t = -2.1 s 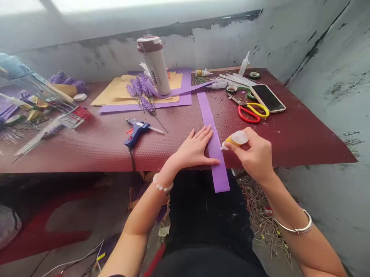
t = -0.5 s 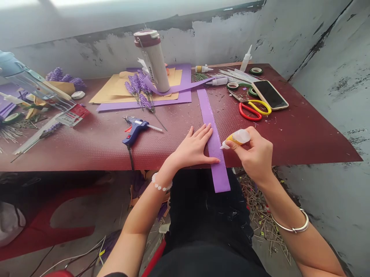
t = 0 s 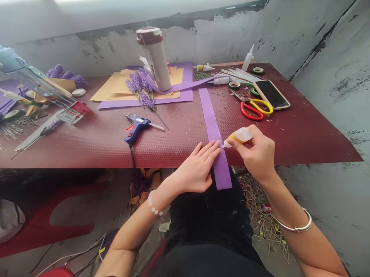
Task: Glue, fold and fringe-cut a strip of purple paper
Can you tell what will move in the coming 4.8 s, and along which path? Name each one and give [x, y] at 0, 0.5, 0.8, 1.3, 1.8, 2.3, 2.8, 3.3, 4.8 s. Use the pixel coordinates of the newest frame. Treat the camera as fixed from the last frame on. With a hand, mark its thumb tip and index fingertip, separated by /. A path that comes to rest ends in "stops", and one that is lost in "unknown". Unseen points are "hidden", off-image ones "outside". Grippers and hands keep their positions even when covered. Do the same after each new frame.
glue bottle with yellow label: [239, 137] [242, 144] [245, 150] [245, 153] [249, 159] [253, 167] [257, 175] [258, 174] [249, 149]
left hand: [210, 173]/[220, 151] [212, 164]/[220, 148] [212, 161]/[220, 146] [210, 160]/[220, 146] [214, 163]/[219, 146] [218, 168]/[218, 146] [218, 169]/[218, 146] [217, 169]/[218, 146] [215, 166]/[218, 147]
right hand: [222, 135]/[237, 142] [226, 142]/[240, 150] [230, 151]/[242, 156] [228, 152]/[242, 158] [235, 159]/[249, 167] [237, 167]/[250, 176] [240, 175]/[256, 184] [240, 174]/[255, 183] [235, 149]/[245, 155]

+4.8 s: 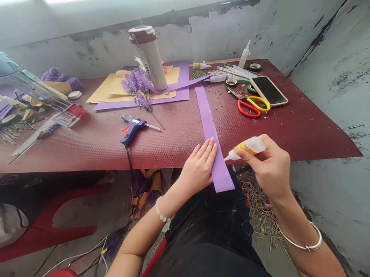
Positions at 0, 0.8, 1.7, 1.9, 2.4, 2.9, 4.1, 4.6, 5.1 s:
glue bottle with yellow label: [247, 148] [247, 154] [258, 170] [258, 171] [266, 150] [248, 150] [252, 157] [251, 160] [257, 161]
left hand: [214, 165]/[216, 146] [215, 165]/[216, 145] [214, 164]/[216, 145] [215, 164]/[216, 145] [216, 166]/[215, 145] [212, 165]/[216, 146] [207, 160]/[216, 145] [208, 160]/[216, 145] [219, 168]/[215, 145]
right hand: [232, 147]/[243, 153] [232, 153]/[244, 160] [237, 170]/[258, 181] [238, 171]/[259, 182] [259, 148]/[260, 150] [241, 146]/[245, 149] [244, 153]/[246, 157] [247, 157]/[244, 158] [255, 161]/[250, 159]

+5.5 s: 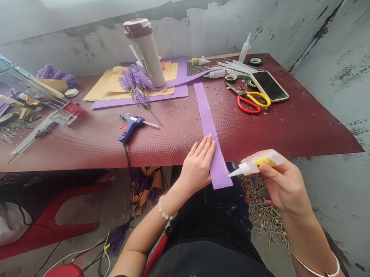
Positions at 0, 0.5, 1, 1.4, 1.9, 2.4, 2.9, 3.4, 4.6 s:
purple paper strip: [210, 135] [210, 133] [210, 134] [210, 134] [210, 134] [210, 134] [208, 126] [206, 124] [206, 121]
glue bottle with yellow label: [259, 163] [250, 156] [259, 164] [255, 161] [258, 167] [259, 162] [254, 138] [256, 55] [231, 57]
left hand: [216, 164]/[215, 142] [213, 163]/[214, 142] [212, 161]/[214, 142] [212, 162]/[214, 142] [214, 162]/[214, 142] [215, 163]/[214, 142] [227, 173]/[214, 142] [204, 144]/[210, 136] [202, 135]/[211, 119]
right hand: [257, 160]/[250, 159] [247, 154]/[245, 153] [257, 162]/[251, 162] [252, 159]/[247, 158] [255, 165]/[248, 166] [256, 161]/[251, 161] [251, 139]/[247, 143] [251, 55]/[248, 65] [246, 78]/[240, 73]

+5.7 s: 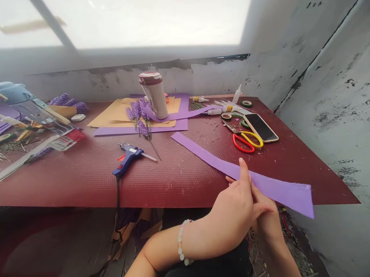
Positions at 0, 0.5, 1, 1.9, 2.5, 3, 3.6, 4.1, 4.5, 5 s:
purple paper strip: [237, 172] [264, 163] [251, 160] [251, 161] [245, 160] [246, 160] [241, 159] [240, 161] [232, 164] [236, 165]
left hand: [265, 201]/[250, 160] [193, 163]/[197, 167] [183, 158]/[182, 157] [169, 152]/[172, 150] [195, 159]/[175, 142] [194, 165]/[182, 144] [196, 160]/[182, 141] [194, 157]/[180, 141] [189, 159]/[178, 143] [192, 168]/[183, 153]
right hand: [239, 179]/[228, 181] [268, 162]/[269, 168] [268, 163]/[285, 177] [203, 152]/[200, 161] [204, 160]/[201, 153] [197, 166]/[194, 159] [197, 162]/[194, 149] [193, 168]/[192, 143] [201, 175]/[191, 177] [211, 165]/[207, 159]

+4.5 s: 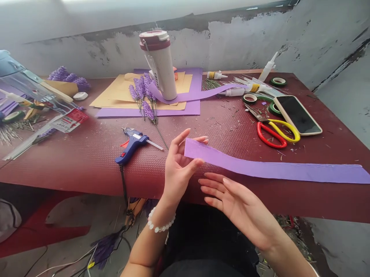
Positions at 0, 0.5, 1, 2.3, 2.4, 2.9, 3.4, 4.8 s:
purple paper strip: [275, 170] [277, 171] [287, 175] [291, 182] [290, 180] [290, 184] [292, 183] [292, 188]
left hand: [207, 156]/[191, 132] [212, 171]/[197, 145] [232, 174]/[216, 159] [230, 172]/[229, 168] [230, 171]/[230, 169] [230, 170]/[235, 171] [227, 171]/[235, 174] [228, 177]/[236, 177]
right hand: [221, 177]/[206, 175] [235, 164]/[227, 154] [233, 187]/[235, 156] [230, 172]/[242, 165] [229, 171]/[242, 163] [230, 178]/[241, 161] [238, 174]/[240, 174] [230, 188]/[230, 174]

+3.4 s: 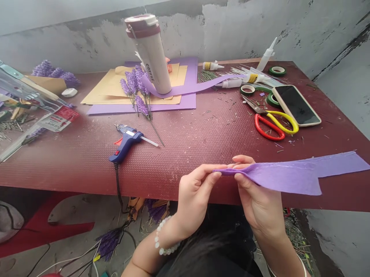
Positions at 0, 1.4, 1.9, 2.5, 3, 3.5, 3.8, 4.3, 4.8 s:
purple paper strip: [290, 176] [290, 182] [294, 188] [291, 182] [294, 192] [293, 190] [291, 188] [297, 187] [303, 197]
left hand: [223, 166]/[231, 169] [224, 172]/[233, 171] [226, 174]/[236, 177] [221, 172]/[229, 174] [224, 173]/[229, 176] [229, 176]/[232, 178] [229, 177]/[232, 180] [225, 173]/[227, 175] [218, 165]/[224, 175]
right hand: [233, 169]/[236, 168] [225, 184]/[226, 168] [231, 175]/[232, 176] [235, 174]/[234, 168] [237, 174]/[235, 173] [233, 174]/[232, 174] [235, 175]/[233, 178] [240, 172]/[237, 172] unknown

